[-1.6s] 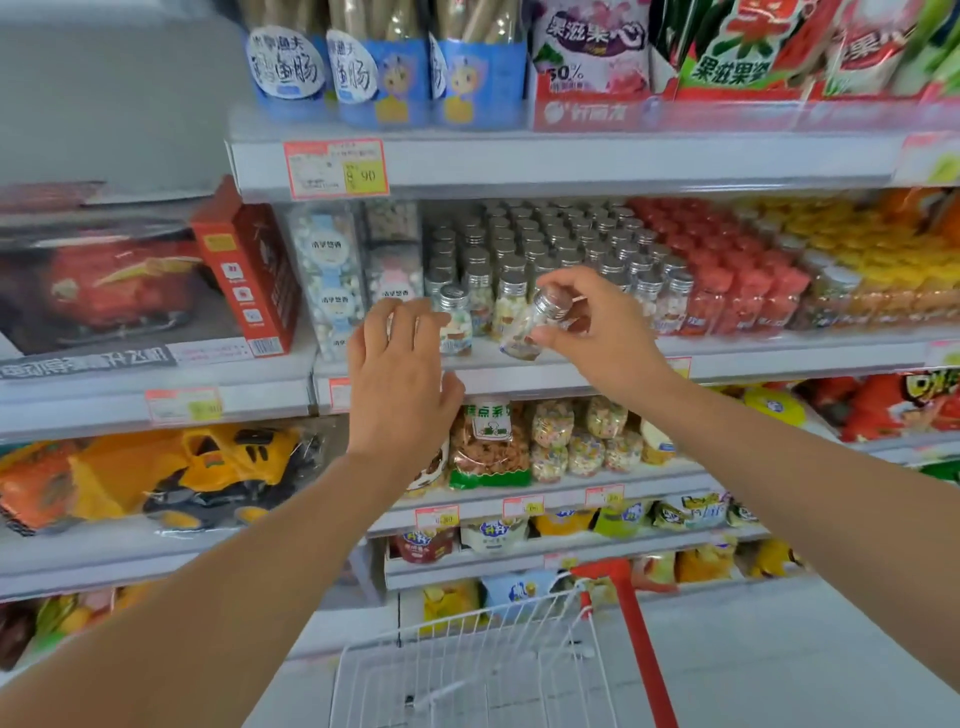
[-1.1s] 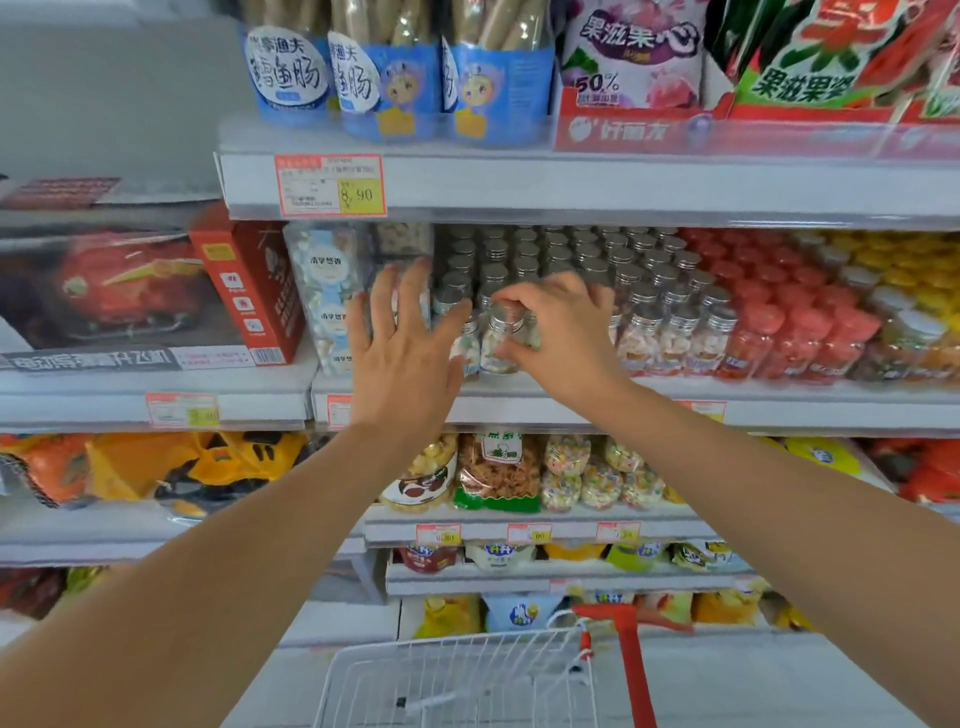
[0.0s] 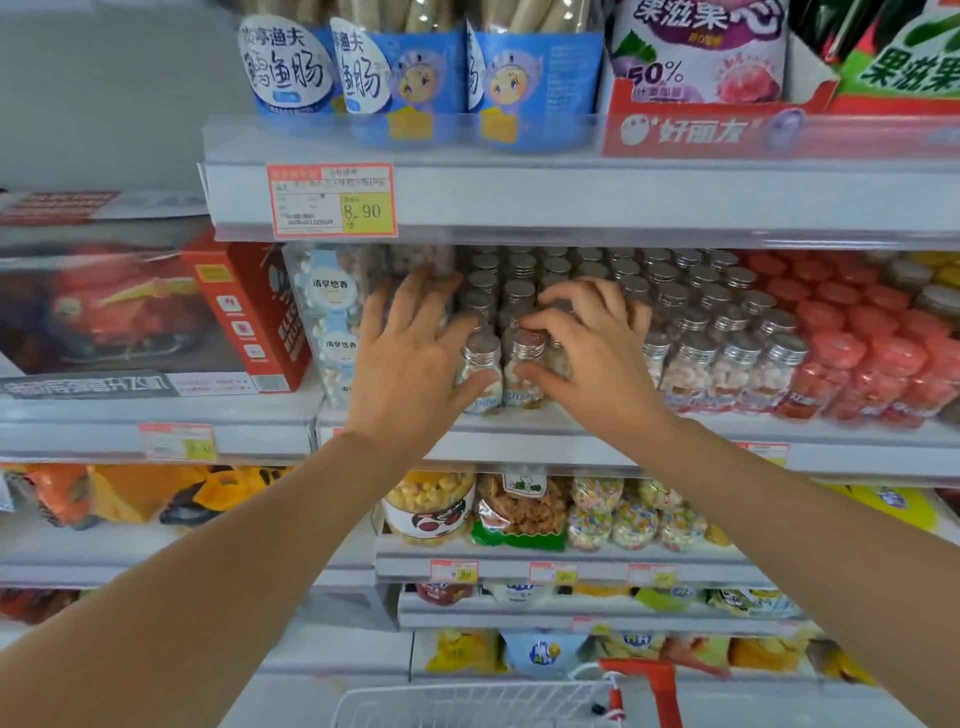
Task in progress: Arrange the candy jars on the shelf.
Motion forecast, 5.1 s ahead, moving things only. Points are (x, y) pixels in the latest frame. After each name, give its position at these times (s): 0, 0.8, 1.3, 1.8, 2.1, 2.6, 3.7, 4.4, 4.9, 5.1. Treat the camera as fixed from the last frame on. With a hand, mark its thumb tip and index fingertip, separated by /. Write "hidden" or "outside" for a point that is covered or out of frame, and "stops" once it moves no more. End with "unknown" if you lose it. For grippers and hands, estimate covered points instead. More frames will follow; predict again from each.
silver-lidded jar of yellow candy: hidden (595, 384) (595, 384) (595, 384) (595, 384) (595, 384) (595, 384) (604, 373) (608, 388) (617, 392)
left hand: (481, 369)/(459, 320) (469, 310)/(489, 286) (486, 307)/(499, 286) (486, 327)/(482, 323) (488, 368)/(469, 341) (490, 361)/(461, 333) (499, 324)/(506, 269) (576, 356)/(557, 313) (567, 332)/(556, 302) (573, 338)/(561, 317)
right hand: (512, 364)/(527, 326) (506, 305)/(497, 284) (511, 316)/(509, 296) (516, 330)/(520, 307) (513, 360)/(523, 324) (506, 368)/(516, 327) (522, 305)/(501, 295) (594, 343)/(579, 303) (586, 363)/(597, 326) (596, 371)/(603, 333)

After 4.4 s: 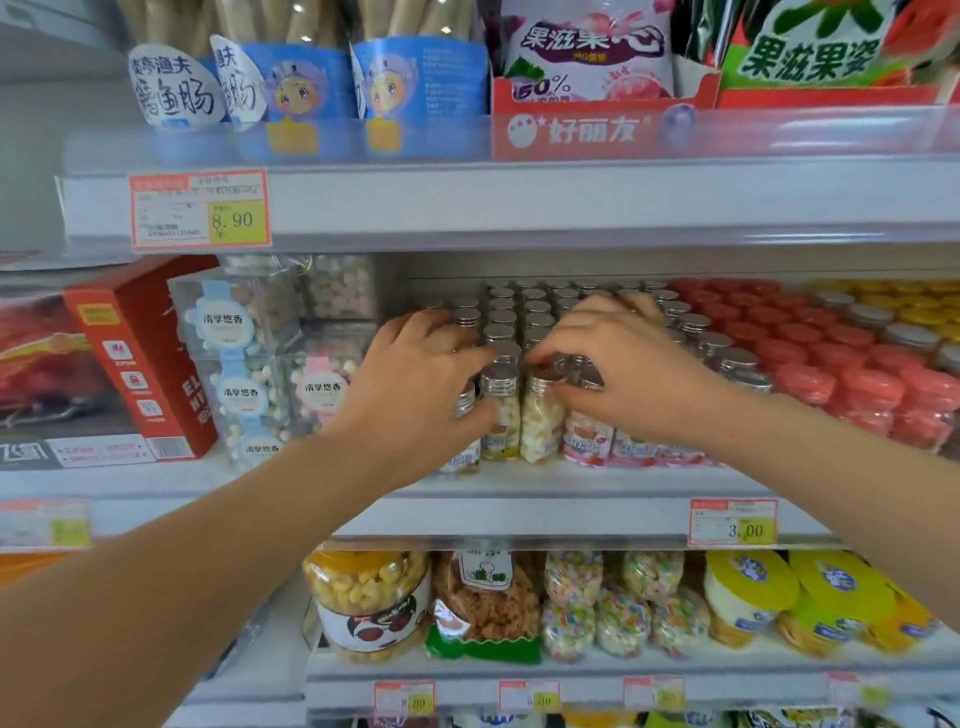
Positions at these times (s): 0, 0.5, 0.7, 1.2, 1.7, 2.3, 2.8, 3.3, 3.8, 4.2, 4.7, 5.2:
silver-lidded jar of yellow candy: (499, 410) (496, 415) (498, 417) (502, 429) (517, 430) stops
silver-lidded jar of yellow candy: (542, 414) (541, 427) (548, 429) (555, 430) (559, 428) (564, 432) (580, 428) stops
silver-lidded jar of pink candy: hidden hidden hidden hidden (656, 428) (656, 428) (660, 423) (662, 431) (647, 429) (638, 437) stops
left hand: (506, 394)/(493, 357) (505, 375)/(494, 347) (510, 381)/(499, 361) (510, 399)/(497, 377) (577, 410)/(568, 354) (586, 407)/(579, 342) (624, 404)/(628, 356) (651, 406)/(649, 345) (678, 399)/(678, 358) (722, 403)/(712, 352) (727, 406)/(710, 354) (669, 325)/(670, 316)
right hand: (534, 385)/(515, 343) (521, 404)/(537, 368) (530, 411)/(543, 374) (534, 413)/(550, 376) (577, 400)/(570, 360) (604, 411)/(582, 339) (646, 402)/(638, 365) (694, 383)/(678, 331) (698, 399)/(687, 364) (738, 396)/(730, 351) (747, 401)/(728, 363) (769, 328)/(743, 298)

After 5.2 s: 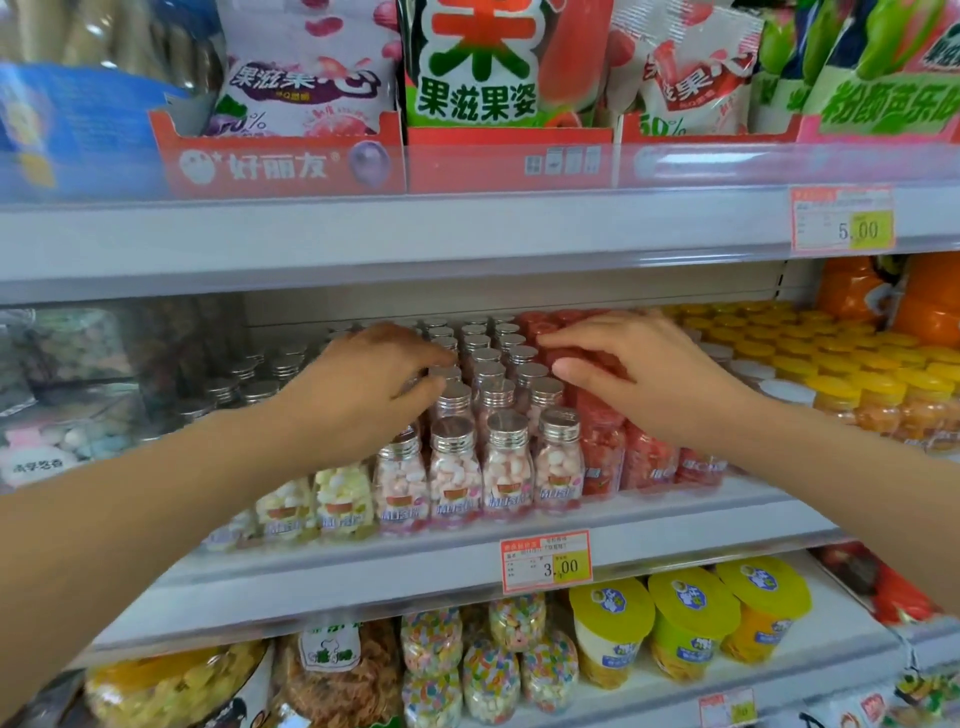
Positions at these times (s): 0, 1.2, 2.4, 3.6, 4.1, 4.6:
left hand: (451, 360)/(467, 349) (446, 360)/(460, 354) (447, 370)/(455, 354) (445, 344)/(449, 335) (452, 357)/(444, 344) (444, 349)/(448, 348)
right hand: (544, 355)/(529, 327) (507, 369)/(499, 358) (490, 363)/(479, 344) (515, 337)/(507, 327) (509, 356)/(506, 342) (471, 360)/(471, 343)

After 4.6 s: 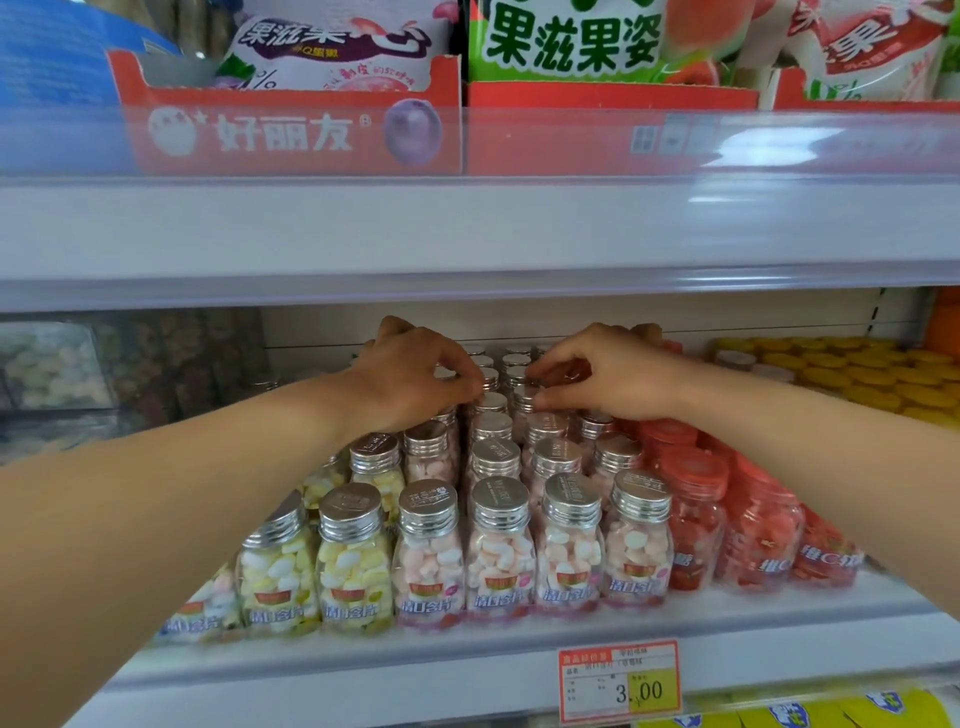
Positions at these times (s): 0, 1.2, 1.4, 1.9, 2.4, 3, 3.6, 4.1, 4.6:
left hand: (486, 385)/(490, 384) (384, 468)/(383, 433) (390, 464)/(380, 430) (387, 470)/(374, 436) (323, 414)/(328, 427) (318, 465)/(325, 429) (260, 384)/(302, 373) (338, 421)/(337, 400) (335, 431)/(339, 409)
right hand: (518, 401)/(516, 378) (410, 470)/(402, 431) (423, 465)/(396, 429) (419, 472)/(400, 432) (361, 408)/(382, 404) (314, 466)/(355, 445) (360, 414)/(368, 399) (342, 430)/(360, 414) (350, 422)/(359, 407)

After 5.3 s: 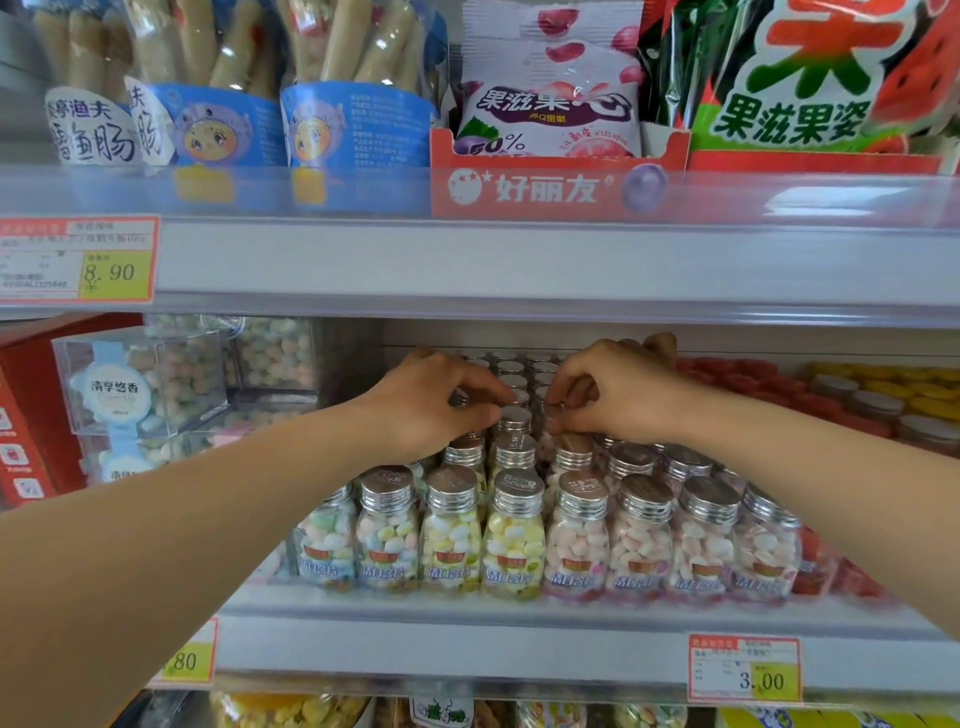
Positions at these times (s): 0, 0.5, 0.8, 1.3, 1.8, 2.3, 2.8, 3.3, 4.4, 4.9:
left hand: (501, 405)/(517, 400) (504, 405)/(519, 407) (509, 403)/(523, 405) (541, 403)/(577, 405) (534, 402)/(583, 413) (531, 388)/(556, 382) (532, 393)/(559, 397) (580, 401)/(560, 405) (779, 451)/(736, 423) (778, 460)/(731, 416)
right hand: (534, 422)/(549, 404) (535, 432)/(545, 408) (538, 435)/(542, 414) (606, 427)/(597, 403) (603, 433)/(597, 410) (589, 389)/(587, 384) (572, 390)/(591, 385) (582, 390)/(582, 379) (795, 439)/(770, 424) (848, 498)/(833, 465)

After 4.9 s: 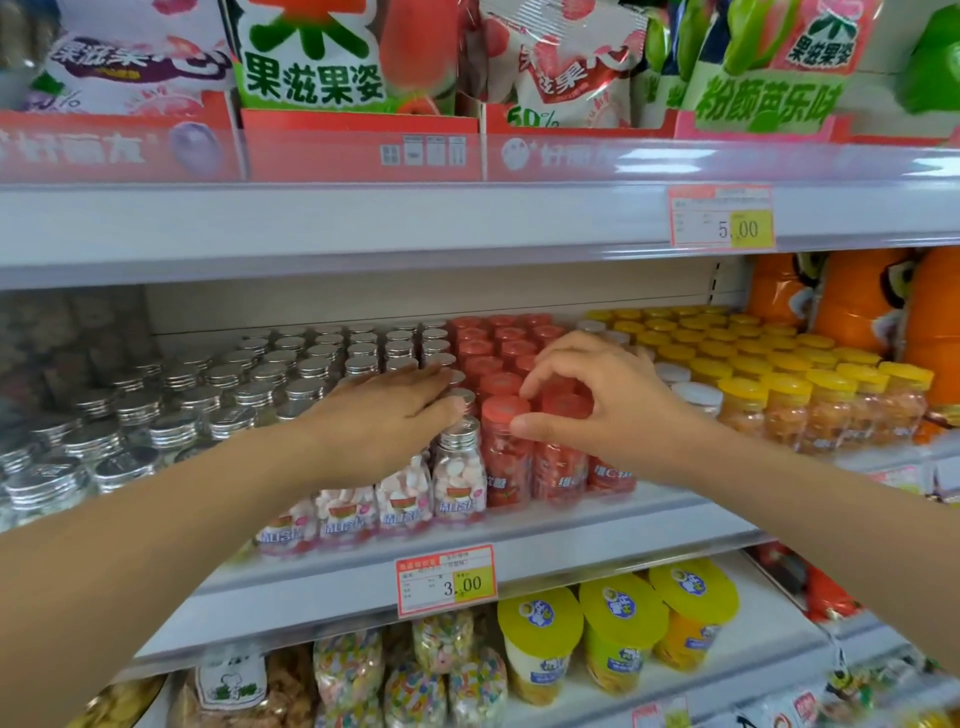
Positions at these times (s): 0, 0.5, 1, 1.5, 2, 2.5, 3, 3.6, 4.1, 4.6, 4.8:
red-lidded jar of red gummies: (561, 458) (561, 458) (561, 458) (564, 448) (570, 447) (572, 453) (579, 450) (596, 462) stops
red-lidded jar of red gummies: (610, 470) (610, 470) (610, 470) (610, 470) (610, 470) (625, 445) (633, 444) (640, 441) (641, 438) (631, 440) (630, 441)
left hand: (467, 396)/(459, 363) (466, 396)/(463, 362) (465, 395)/(460, 364) (537, 424)/(537, 367) (548, 422)/(542, 359) (581, 436)/(585, 378) (605, 432)/(582, 382) (615, 391)/(575, 373) (654, 418)/(620, 381) (632, 426)/(624, 375) (633, 426)/(622, 376)
right hand: (505, 420)/(517, 395) (509, 427)/(501, 400) (505, 437)/(495, 385) (546, 417)/(557, 385) (558, 412)/(565, 376) (609, 407)/(609, 376) (620, 406)/(612, 378) (672, 334)/(642, 334) (685, 412)/(663, 372) (691, 413)/(657, 377) (683, 416)/(656, 377)

